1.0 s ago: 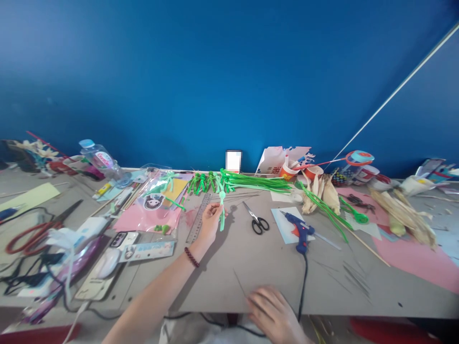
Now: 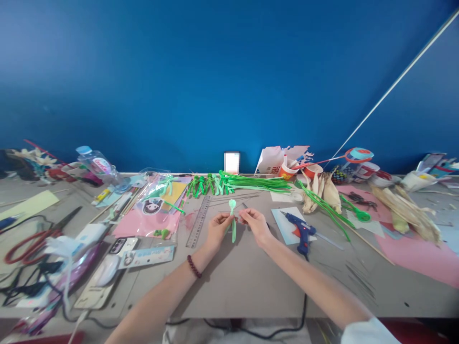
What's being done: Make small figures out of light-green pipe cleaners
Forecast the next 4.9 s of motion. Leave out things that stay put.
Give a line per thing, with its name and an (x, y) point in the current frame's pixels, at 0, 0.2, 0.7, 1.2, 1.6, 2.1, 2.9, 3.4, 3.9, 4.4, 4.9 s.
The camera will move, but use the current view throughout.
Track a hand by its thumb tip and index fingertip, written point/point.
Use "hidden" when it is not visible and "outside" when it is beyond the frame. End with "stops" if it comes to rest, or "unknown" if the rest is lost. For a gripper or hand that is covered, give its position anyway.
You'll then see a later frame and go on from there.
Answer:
right hand: (240, 211)/(241, 215) (240, 211)/(241, 215) (241, 210)/(242, 215) (242, 209)/(243, 215) (252, 205)/(245, 206) (242, 210)/(243, 212) (243, 212)/(244, 215) (246, 209)/(243, 209) (248, 208)/(246, 212) (238, 218)/(238, 216) (240, 217)/(239, 214)

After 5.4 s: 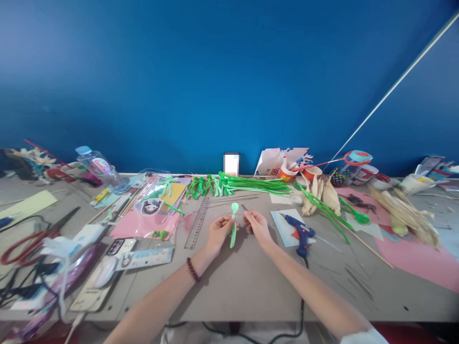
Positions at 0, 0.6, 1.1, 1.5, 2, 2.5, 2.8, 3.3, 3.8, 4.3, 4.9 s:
right hand: (245, 211)/(245, 220) (243, 214)/(244, 222) (246, 215)/(244, 221) (234, 224)/(235, 225) (241, 215)/(242, 214) (241, 215)/(242, 216) (241, 215)/(241, 216) (246, 215)/(245, 214) (234, 223)/(234, 224) (232, 226)/(235, 227) (231, 226)/(235, 229)

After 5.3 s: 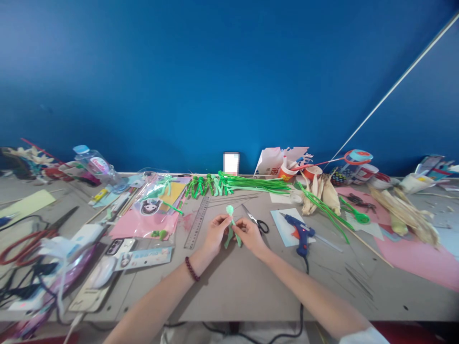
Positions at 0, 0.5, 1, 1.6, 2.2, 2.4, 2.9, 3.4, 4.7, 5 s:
blue hot glue gun: (302, 232) (302, 232) (302, 232) (302, 232) (302, 232) (302, 232) (302, 232) (301, 232) (258, 227) (258, 228)
right hand: (230, 227)/(235, 230) (230, 227)/(235, 230) (231, 226)/(235, 230) (232, 226)/(235, 230) (234, 224)/(237, 227) (238, 217)/(238, 221) (285, 226)/(290, 236) (298, 239)/(307, 254) (255, 231)/(254, 234) (255, 232)/(256, 245)

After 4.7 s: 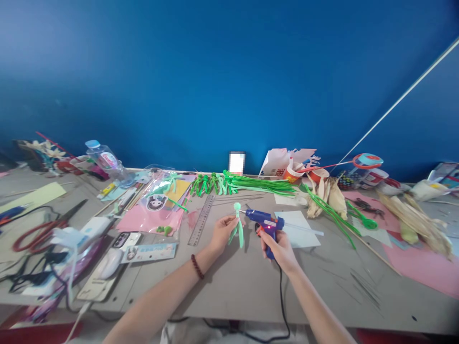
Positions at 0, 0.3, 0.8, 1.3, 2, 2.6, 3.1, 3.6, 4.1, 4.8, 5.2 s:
right hand: (260, 231)/(258, 234) (259, 232)/(260, 245) (257, 235)/(261, 249) (257, 235)/(261, 251) (257, 236)/(262, 251) (257, 235)/(261, 251) (258, 236)/(263, 251) (258, 237)/(265, 250) (259, 232)/(260, 246) (259, 231)/(262, 245) (268, 229)/(263, 236)

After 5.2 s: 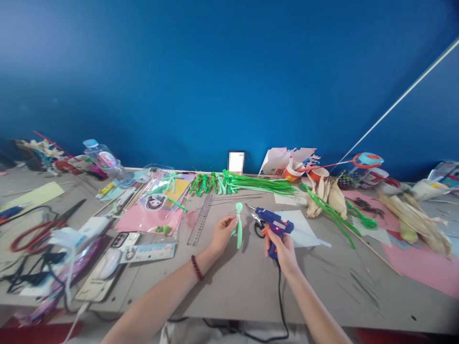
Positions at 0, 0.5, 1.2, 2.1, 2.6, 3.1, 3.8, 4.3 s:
light-green pipe cleaner figure: (239, 221) (237, 220) (237, 219) (235, 219) (236, 218) (239, 219) (250, 223) (250, 223)
blue hot glue gun: (275, 226) (301, 229) (311, 231) (305, 231) stops
left hand: (241, 218)/(241, 223) (239, 216)/(239, 221) (239, 217)/(238, 219) (238, 215)/(234, 218) (238, 216)/(236, 218) (238, 218)/(241, 226) (247, 224)/(248, 239) (247, 227)/(247, 239)
right hand: (268, 229)/(263, 236) (299, 239)/(294, 244) (306, 248)/(308, 235) (304, 244)/(309, 244) (302, 225)/(304, 229) (243, 225)/(237, 219) (246, 227)/(249, 236) (248, 226)/(251, 236)

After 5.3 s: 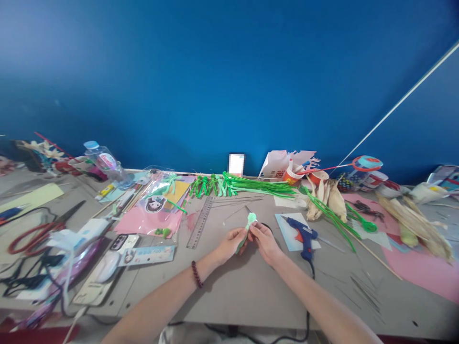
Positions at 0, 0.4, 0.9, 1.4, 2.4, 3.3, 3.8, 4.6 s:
light-green pipe cleaner figure: (248, 226) (246, 226) (247, 226) (247, 227) (237, 224) (241, 224) (238, 223) (233, 220)
left hand: (248, 229)/(249, 241) (249, 228)/(250, 236) (248, 229)/(251, 238) (248, 229)/(251, 239) (239, 220)/(243, 225) (244, 224)/(246, 228) (240, 221)/(242, 227) (237, 216)/(239, 222)
right hand: (249, 226)/(250, 230) (248, 227)/(249, 230) (249, 227)/(250, 230) (248, 227)/(250, 231) (252, 226)/(250, 226) (252, 224)/(252, 226) (265, 207)/(262, 207) (249, 186)/(246, 186)

